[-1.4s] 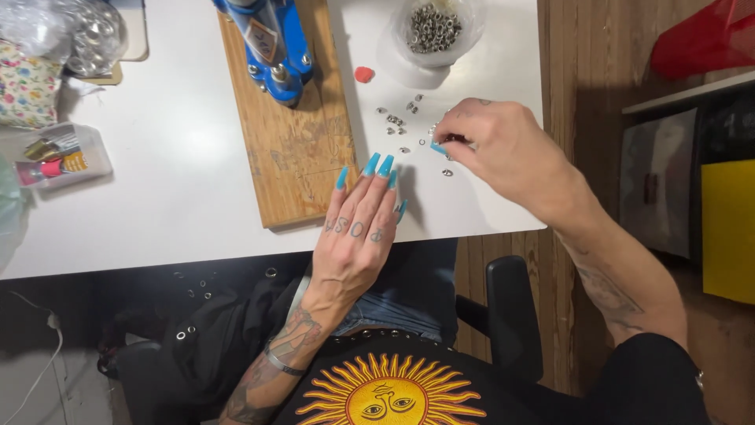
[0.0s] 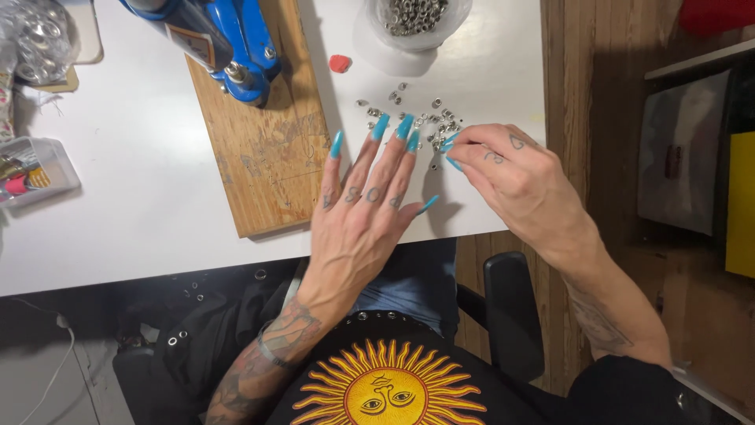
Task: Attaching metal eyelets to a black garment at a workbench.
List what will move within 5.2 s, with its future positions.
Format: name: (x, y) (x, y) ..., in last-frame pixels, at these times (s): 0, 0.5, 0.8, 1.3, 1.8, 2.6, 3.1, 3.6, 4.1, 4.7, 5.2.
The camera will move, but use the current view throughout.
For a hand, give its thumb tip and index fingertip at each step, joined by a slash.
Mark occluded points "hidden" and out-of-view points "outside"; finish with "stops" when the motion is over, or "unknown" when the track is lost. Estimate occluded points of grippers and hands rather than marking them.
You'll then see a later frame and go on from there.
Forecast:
black garment with white stripes and eyelets: (224, 325) (224, 325) (224, 325) (252, 368) (200, 344) (237, 403) outside outside (276, 367) (276, 343) (284, 332)
left hand: (425, 199)/(412, 153) (128, 285)/(97, 267) (60, 392)/(46, 356) (229, 353)/(224, 347) (96, 340)/(101, 332) outside (211, 414)/(198, 371) outside (171, 372)/(147, 377) (166, 339)/(155, 352) (183, 309)/(165, 323)
right hand: (460, 157)/(453, 152) (463, 162)/(458, 159) (416, 217)/(430, 215) (311, 356)/(295, 326) (241, 411)/(258, 348) (266, 357)/(247, 362) outside outside (389, 338)/(411, 338) (410, 333)/(419, 323) (397, 329)/(422, 323)

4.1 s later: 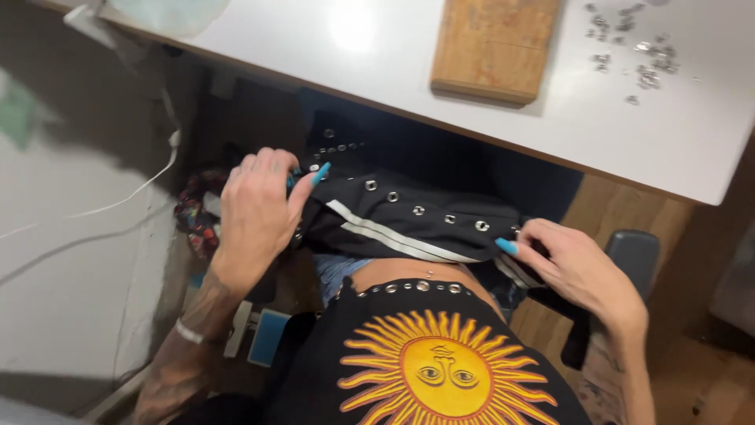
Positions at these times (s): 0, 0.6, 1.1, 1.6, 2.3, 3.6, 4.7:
black garment with white stripes and eyelets: (395, 222) (403, 202) (403, 206) (399, 205) (394, 207) (402, 223) (408, 209)
left hand: (313, 176)/(293, 170) (326, 142)/(310, 151) (343, 129)/(324, 134) (371, 196)/(341, 176) (355, 160)/(330, 176) (381, 185)/(387, 182) (402, 179)/(410, 176)
right hand: (510, 244)/(529, 256) (530, 250)/(538, 248) (509, 248)/(532, 255) (457, 252)/(463, 239) (459, 226)/(472, 216) (491, 247)/(501, 240) (465, 195)/(463, 195)

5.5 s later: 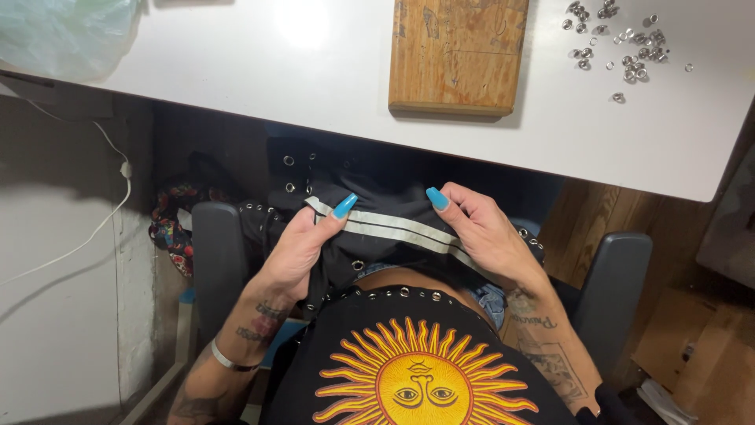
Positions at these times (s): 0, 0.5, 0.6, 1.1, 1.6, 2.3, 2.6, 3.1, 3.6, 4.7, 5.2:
black garment with white stripes and eyelets: (383, 218) (382, 220) (383, 219) (381, 217) (370, 225) (359, 229) (359, 223) (344, 217) (338, 221) (357, 223) (353, 223)
left hand: (334, 214)/(345, 207) (328, 219)/(335, 218) (349, 210)/(352, 213) (373, 228)/(379, 216) (365, 232)/(370, 220) (315, 215)/(326, 201) (335, 238)/(323, 235) (353, 266)/(352, 241) (376, 302)/(362, 216) (341, 234)/(369, 225) (337, 233)/(368, 216)
right hand: (435, 196)/(444, 223) (433, 198)/(441, 226) (434, 203)/(438, 222) (437, 207)/(444, 219) (435, 217)/(442, 230) (432, 222)/(430, 232) (415, 222)/(412, 204) (333, 231)/(343, 236) (362, 230)/(364, 240) (365, 231)/(364, 232) (367, 229)/(363, 228)

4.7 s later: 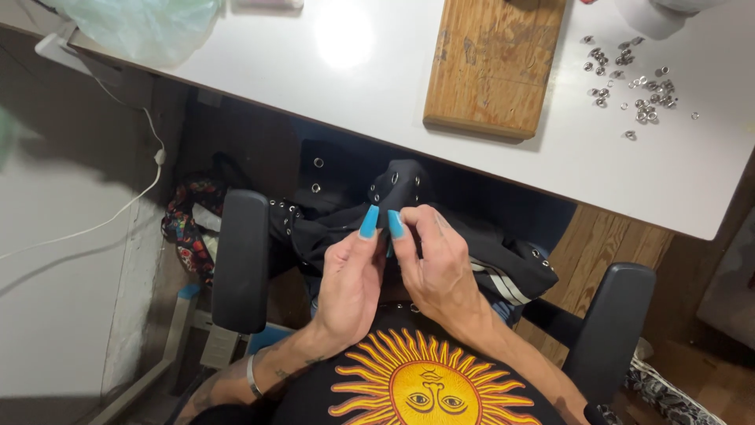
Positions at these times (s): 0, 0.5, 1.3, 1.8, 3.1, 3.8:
black garment with white stripes and eyelets: (389, 218) (385, 219) (378, 220) (378, 221) (404, 317) (376, 274)
left hand: (373, 228)/(399, 223) (368, 227)/(398, 216) (361, 228)/(394, 225) (362, 225)/(398, 220) (506, 287)/(487, 305) unknown
right hand: (399, 224)/(396, 227) (400, 224)/(395, 224) (391, 230)/(390, 221) (395, 223)/(393, 218) (523, 323)/(507, 279) (532, 310)/(509, 292)

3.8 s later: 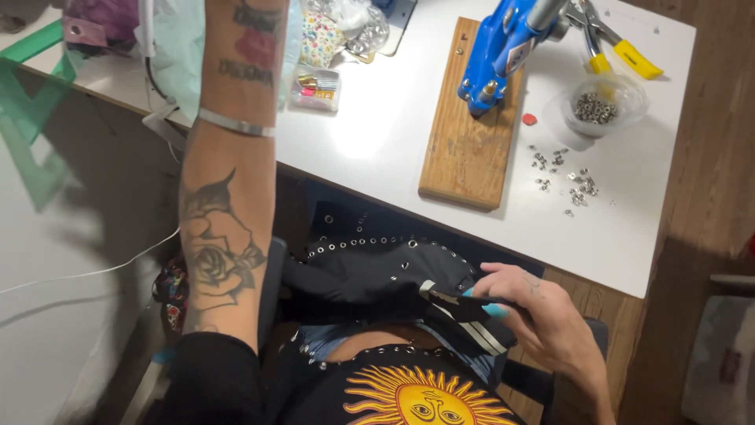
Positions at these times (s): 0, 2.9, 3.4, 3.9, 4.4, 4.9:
black garment with white stripes and eyelets: (383, 281) (439, 266) (481, 250) (432, 215) (424, 221) (414, 221)
right hand: (497, 306)/(482, 298) (535, 174)/(532, 187) (582, 161)/(577, 181) (566, 173)/(558, 171) (533, 195)/(529, 193) (496, 249)/(487, 237)

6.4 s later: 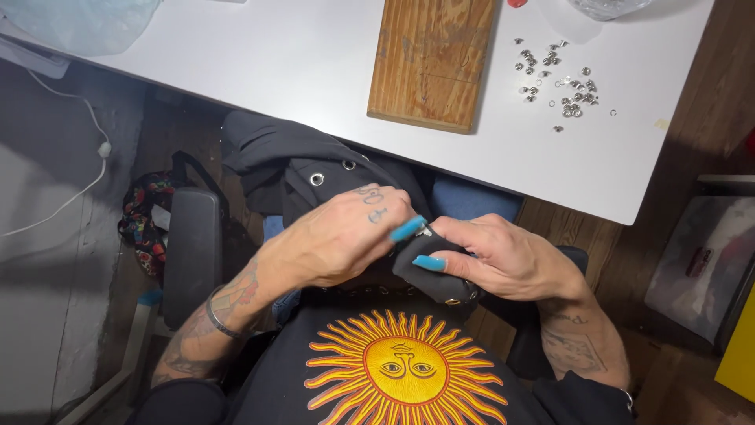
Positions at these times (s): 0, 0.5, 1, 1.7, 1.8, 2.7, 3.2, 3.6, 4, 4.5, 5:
black garment with white stripes and eyelets: (342, 195) (342, 183) (347, 190) (342, 187) (368, 210) (344, 205) stops
left hand: (402, 237)/(408, 233) (416, 243)/(410, 233) (404, 228)/(402, 229) (402, 267)/(401, 225) (381, 240)/(370, 196) (383, 245)/(404, 225) (397, 249)/(416, 230) (392, 240)/(410, 226) (386, 234)/(407, 218) (409, 260)/(410, 243) (416, 257)/(409, 260)
right hand: (432, 254)/(427, 260) (431, 263)/(432, 264) (431, 263)/(441, 267) (437, 249)/(432, 258) (435, 249)/(424, 251) (428, 259)/(419, 251) (433, 260)/(425, 255) (433, 262)/(413, 246) (433, 260)/(413, 242) (455, 245)/(436, 240) (437, 243)/(437, 229)

